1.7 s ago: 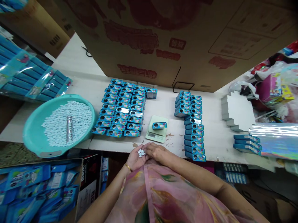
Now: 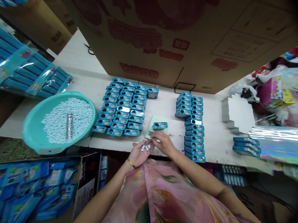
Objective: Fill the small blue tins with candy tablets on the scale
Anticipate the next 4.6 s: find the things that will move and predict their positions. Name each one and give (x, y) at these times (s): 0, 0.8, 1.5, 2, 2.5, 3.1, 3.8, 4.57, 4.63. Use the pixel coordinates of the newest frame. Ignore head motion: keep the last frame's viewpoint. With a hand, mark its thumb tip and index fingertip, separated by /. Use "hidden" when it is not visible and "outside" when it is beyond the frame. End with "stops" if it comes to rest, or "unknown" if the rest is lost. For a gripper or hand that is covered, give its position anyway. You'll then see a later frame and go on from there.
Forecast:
small blue tin: (160, 125) (160, 125) (152, 97) stops
small blue tin: (183, 112) (183, 112) (183, 112) (181, 115) (159, 127) stops
handful of pale candy tablets: (146, 147) (127, 157) (119, 162) (129, 155) (137, 153) (138, 159) (143, 154) (144, 152) (141, 154)
left hand: (146, 141)/(149, 140) (128, 152)/(131, 148) (119, 157)/(121, 150) (130, 150)/(132, 146) (137, 148)/(140, 144) (139, 149)/(144, 151) (147, 145)/(149, 147) (143, 144)/(148, 144) (142, 144)/(149, 144)
right hand: (153, 139)/(149, 139) (165, 130)/(166, 120) (158, 101)/(156, 95) (183, 115)/(181, 115) (155, 135)/(152, 133) (142, 159)/(139, 157) (147, 155)/(143, 153) (150, 146)/(147, 143) (145, 154)/(142, 150)

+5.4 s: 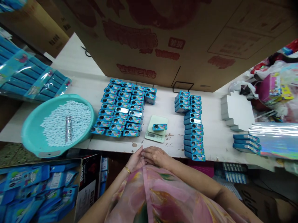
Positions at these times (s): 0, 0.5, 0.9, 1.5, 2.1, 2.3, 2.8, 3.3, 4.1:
small blue tin: (160, 127) (156, 113) (150, 102) stops
small blue tin: (182, 107) (182, 107) (182, 107) (172, 117) (164, 125) (164, 125) (164, 125) (158, 125) (157, 131)
handful of pale candy tablets: (136, 154) (133, 153) (141, 148) (142, 149) (143, 150) (144, 148) (145, 144) (146, 140) hidden
left hand: (144, 146)/(148, 148) (134, 148)/(136, 145) (144, 142)/(144, 137) (145, 147)/(146, 144) (143, 144)/(146, 142) (146, 144)/(153, 143) (148, 146)/(153, 146) (143, 133)/(147, 133) (151, 127)/(154, 127)
right hand: (146, 157)/(142, 154) (159, 116)/(157, 110) (170, 106)/(168, 103) (176, 119)/(172, 119) (166, 136)/(164, 133) (149, 156)/(147, 153) (152, 155)/(149, 152) (164, 129)/(161, 123) (159, 137)/(150, 133)

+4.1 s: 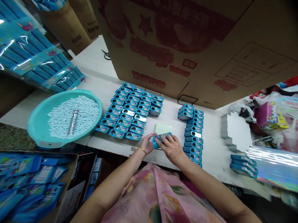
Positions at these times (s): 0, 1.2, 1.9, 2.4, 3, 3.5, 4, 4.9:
small blue tin: (161, 138) (166, 136) (166, 136) (166, 135) (159, 141) (165, 133) (166, 135) (166, 135)
handful of pale candy tablets: hidden (144, 154) (149, 163) (146, 147) (149, 141) (147, 144) (143, 156) (151, 158)
left hand: (154, 134)/(157, 134) (146, 149)/(148, 147) (153, 159)/(156, 156) (147, 142)/(150, 141) (150, 135)/(153, 134) (148, 138)/(150, 137) (145, 151)/(147, 149) (153, 152)/(156, 151)
right hand: (162, 145)/(154, 139) (175, 147)/(174, 143) (153, 162)/(150, 159) (170, 140)/(171, 133) (164, 145)/(159, 137) (168, 138)/(169, 133) (173, 149)/(171, 146) (158, 156)/(155, 156)

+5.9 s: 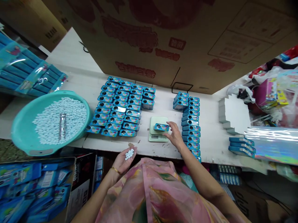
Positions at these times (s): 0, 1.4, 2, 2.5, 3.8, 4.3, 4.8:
small blue tin: (162, 128) (147, 108) stops
small blue tin: (181, 103) (171, 120) (171, 129) (171, 129) (163, 130) (160, 135) (162, 134)
handful of pale candy tablets: (129, 154) hidden (145, 154) (146, 155) (147, 139) (150, 135) (152, 135)
left hand: (130, 149)/(132, 145) (157, 132)/(158, 128) (147, 148)/(150, 146) (149, 149)/(152, 148) (146, 134)/(149, 132) (151, 129)/(153, 129) (154, 129)/(156, 129)
right hand: (165, 132)/(166, 123) (177, 122)/(173, 122) (161, 153)/(158, 150) (151, 155)/(150, 152) (169, 133)/(167, 126) (165, 138)/(158, 131) (169, 138)/(164, 130)

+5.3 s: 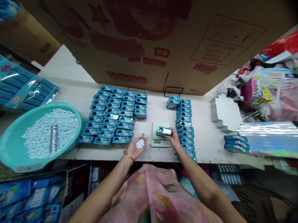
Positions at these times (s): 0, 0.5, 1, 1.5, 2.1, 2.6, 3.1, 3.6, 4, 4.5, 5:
small blue tin: (164, 131) (165, 133) (165, 133) (142, 120) stops
small blue tin: (173, 102) (173, 102) (173, 102) (173, 102) (171, 103) (162, 130) stops
handful of pale candy tablets: (140, 144) (133, 154) (134, 154) (127, 154) (127, 154) (132, 154) (131, 157) (136, 154) (145, 146) (147, 138) (144, 148)
left hand: (141, 138)/(143, 137) (133, 149)/(136, 146) (134, 149)/(138, 145) (127, 150)/(131, 144) (128, 149)/(131, 145) (133, 149)/(137, 145) (132, 152)/(136, 146) (137, 149)/(141, 145) (146, 140)/(148, 139) (147, 134)/(151, 131) (145, 143)/(148, 140)
right hand: (166, 133)/(168, 129) (181, 134)/(183, 127) (172, 135)/(174, 128) (146, 124)/(145, 118) (173, 105)/(171, 107) (165, 133)/(164, 129) (173, 134)/(172, 126) (159, 143)/(157, 135) (150, 145)/(147, 142) (161, 131)/(158, 129) (151, 147)/(147, 143)

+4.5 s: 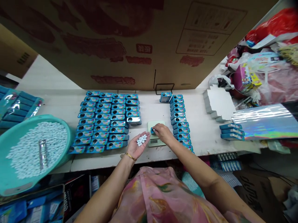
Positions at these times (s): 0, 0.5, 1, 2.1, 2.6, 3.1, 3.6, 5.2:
small blue tin: (157, 130) (157, 130) (157, 130) (157, 130) (157, 130) (157, 130) (134, 125) (134, 125)
handful of pale candy tablets: (142, 140) (140, 150) (135, 161) (136, 157) (131, 165) (129, 163) (120, 168) (134, 162)
left hand: (141, 135)/(145, 132) (140, 145)/(143, 142) (137, 153)/(138, 152) (138, 149)/(141, 148) (133, 158)/(135, 157) (131, 157)/(133, 155) (121, 160)/(123, 158) (135, 153)/(140, 150)
right hand: (155, 130)/(152, 129) (146, 148)/(142, 145) (140, 159)/(137, 157) (141, 155)/(138, 155) (149, 152)/(146, 151) (162, 133)/(159, 126) (145, 119)/(144, 115) (138, 161)/(136, 160)

